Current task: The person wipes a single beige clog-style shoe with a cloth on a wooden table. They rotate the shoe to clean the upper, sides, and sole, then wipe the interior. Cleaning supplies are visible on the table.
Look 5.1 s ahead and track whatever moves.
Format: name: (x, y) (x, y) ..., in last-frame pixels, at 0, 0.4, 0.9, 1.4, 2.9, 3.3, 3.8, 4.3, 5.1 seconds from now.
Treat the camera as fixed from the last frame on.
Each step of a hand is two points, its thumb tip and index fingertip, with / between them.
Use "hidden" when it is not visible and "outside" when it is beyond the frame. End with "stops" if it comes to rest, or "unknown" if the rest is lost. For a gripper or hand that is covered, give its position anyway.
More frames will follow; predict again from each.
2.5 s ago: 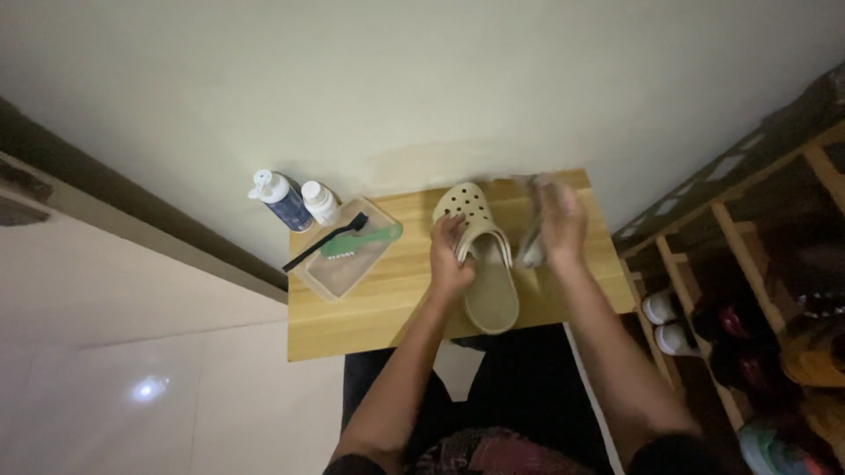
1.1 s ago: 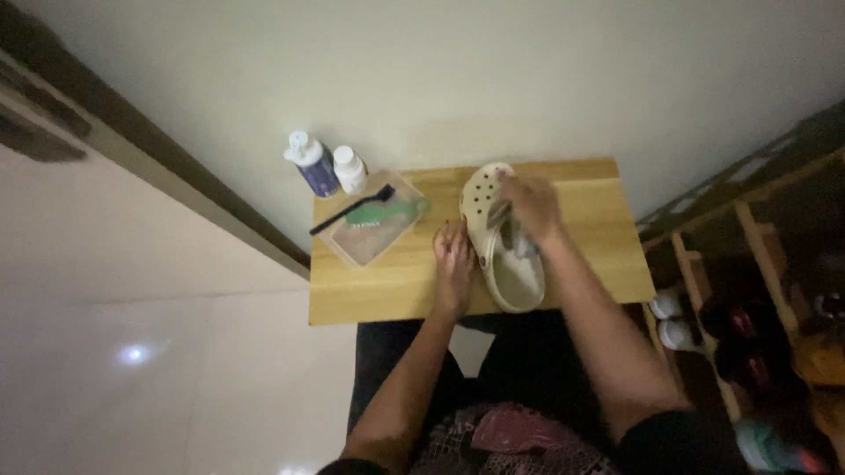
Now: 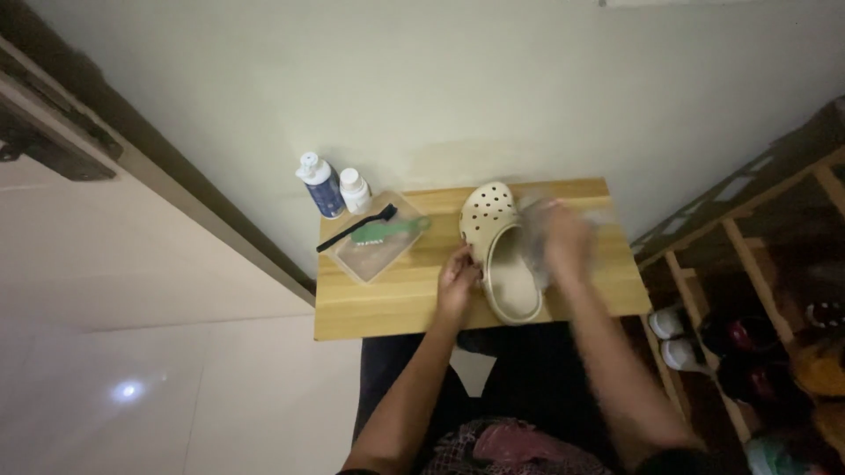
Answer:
beige clog shoe: (500, 251) (495, 242) (503, 226) (497, 227) (484, 227) (476, 230) (474, 228) (472, 229) (478, 233)
gray cloth: (539, 235) (542, 235) (539, 236) (566, 233) (491, 252) (596, 247) (491, 254) (512, 237) (533, 240)
left hand: (479, 268)/(470, 245) (503, 271)/(473, 239) (481, 265)/(480, 228) (507, 288)/(484, 281) (472, 304)/(461, 280) (467, 297)/(448, 275) (461, 304)/(443, 283) stops
right hand: (567, 198)/(571, 196) (516, 228)/(523, 211) (531, 223)/(539, 212) (587, 202)/(603, 209) (500, 247)/(489, 259) (646, 220)/(625, 215) (479, 278)/(495, 287) (470, 250)/(482, 250) (498, 237)/(519, 223)

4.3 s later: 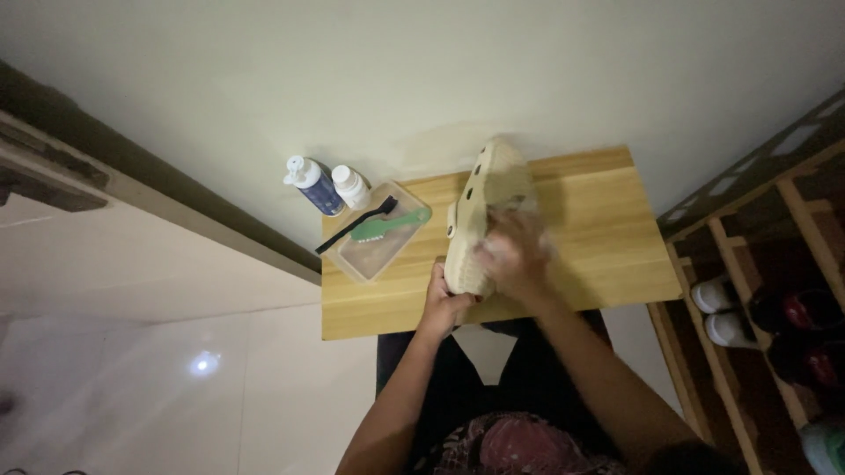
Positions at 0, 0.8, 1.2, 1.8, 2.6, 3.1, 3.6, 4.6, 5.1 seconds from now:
beige clog shoe: (481, 215) (486, 220) (487, 216) (521, 223) (510, 225) stops
gray cloth: (520, 224) (545, 223) (518, 263) (566, 205) (542, 178) (576, 203) (558, 201) (593, 282) (515, 179)
left hand: (473, 297)/(453, 272) (471, 296)/(453, 272) (473, 292)/(453, 267) (527, 295)/(527, 277) (530, 295)/(531, 277) (534, 307)/(537, 279) (534, 301)/(536, 277) (532, 287)/(535, 283) (533, 297)/(535, 272)
right hand: (475, 241)/(488, 240) (507, 223)/(530, 205) (502, 270)/(508, 266) (571, 178)/(589, 170) (549, 149)/(544, 146) (608, 149)/(605, 158) (550, 172)/(553, 181) (599, 239)/(611, 245) (484, 211)/(485, 186)

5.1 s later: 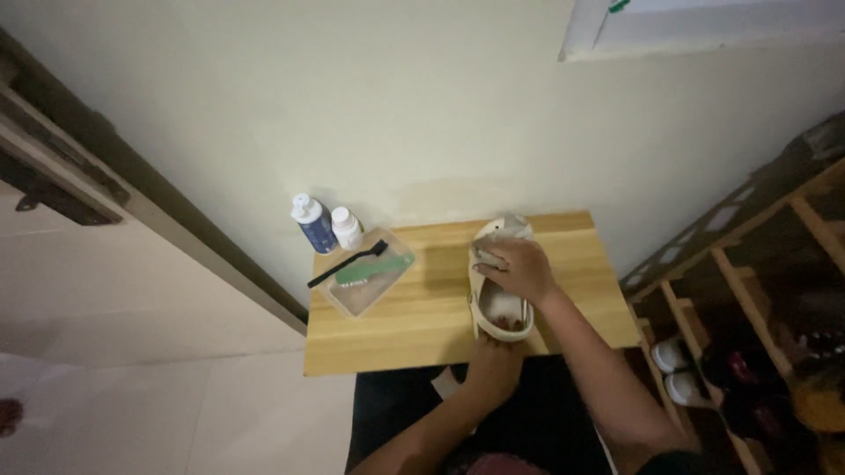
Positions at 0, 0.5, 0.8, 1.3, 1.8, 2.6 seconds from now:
gray cloth: (503, 240) (519, 249) (533, 243) (514, 266) (533, 282) (598, 276)
left hand: (518, 350)/(520, 326) (514, 344)/(515, 335) (512, 342)/(517, 323) (516, 341)/(518, 317) (518, 339)/(521, 319) (534, 371)/(531, 359)
right hand: (475, 266)/(476, 245) (462, 291)/(483, 289) (542, 210)/(541, 220) (503, 268)/(516, 252) (508, 264)/(522, 254) (537, 268)/(532, 253)

